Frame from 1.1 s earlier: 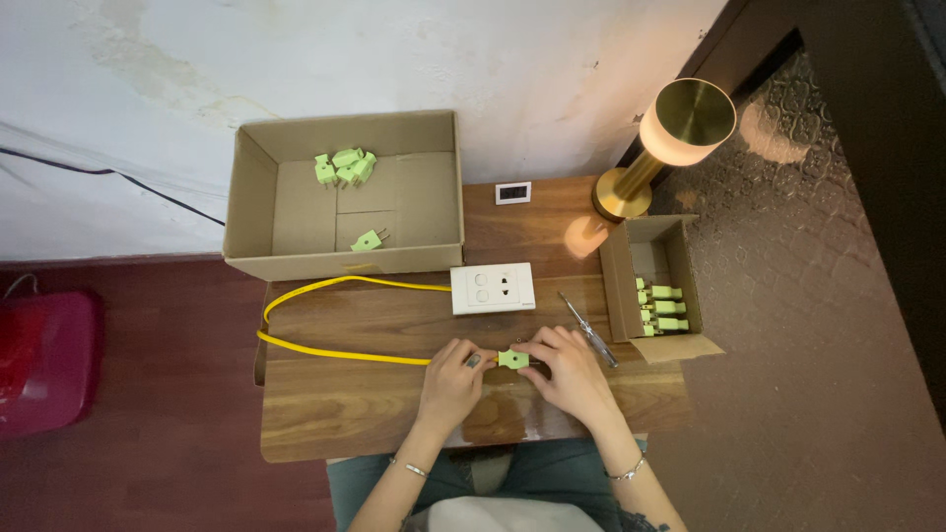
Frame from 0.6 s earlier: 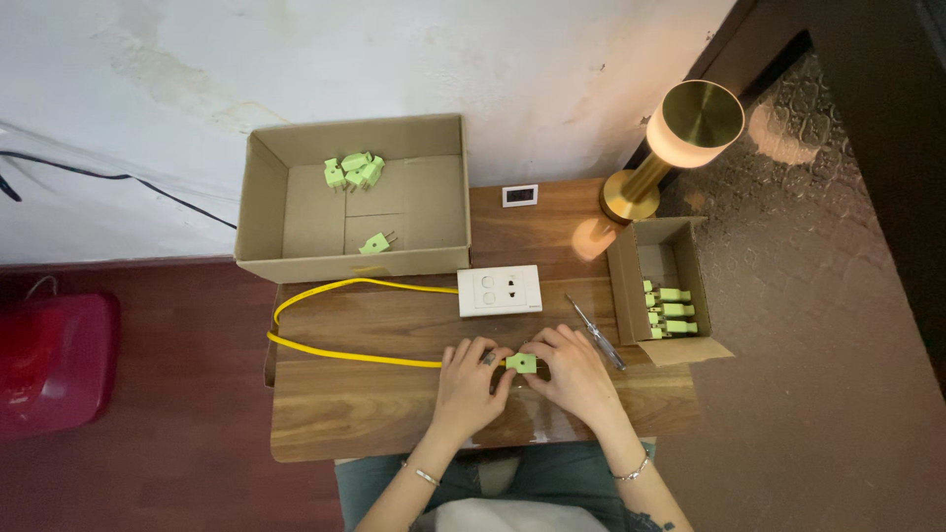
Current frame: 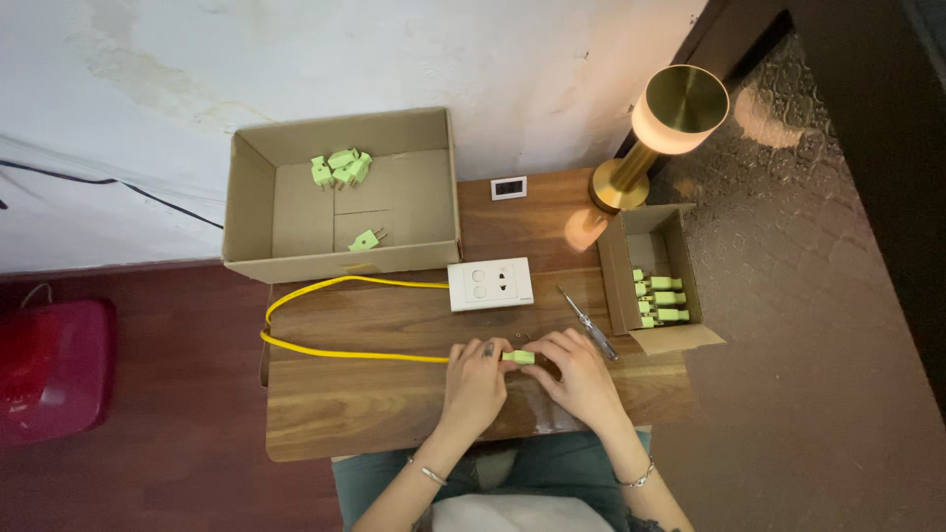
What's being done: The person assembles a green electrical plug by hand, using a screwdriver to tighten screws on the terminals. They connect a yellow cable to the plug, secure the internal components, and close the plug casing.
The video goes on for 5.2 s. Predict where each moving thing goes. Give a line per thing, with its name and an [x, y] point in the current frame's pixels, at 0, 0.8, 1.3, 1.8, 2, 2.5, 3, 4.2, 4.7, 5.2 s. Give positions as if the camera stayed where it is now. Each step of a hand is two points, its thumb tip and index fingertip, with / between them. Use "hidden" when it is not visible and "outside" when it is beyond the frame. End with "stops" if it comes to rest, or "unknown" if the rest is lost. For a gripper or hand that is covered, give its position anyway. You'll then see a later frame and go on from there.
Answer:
left hand: [504, 367]/[508, 356] [511, 371]/[506, 368] [512, 371]/[507, 369] [505, 344]/[510, 341] [510, 339]/[512, 337] [516, 340]/[516, 338] [514, 339]/[513, 334] [516, 367]/[511, 363] stops

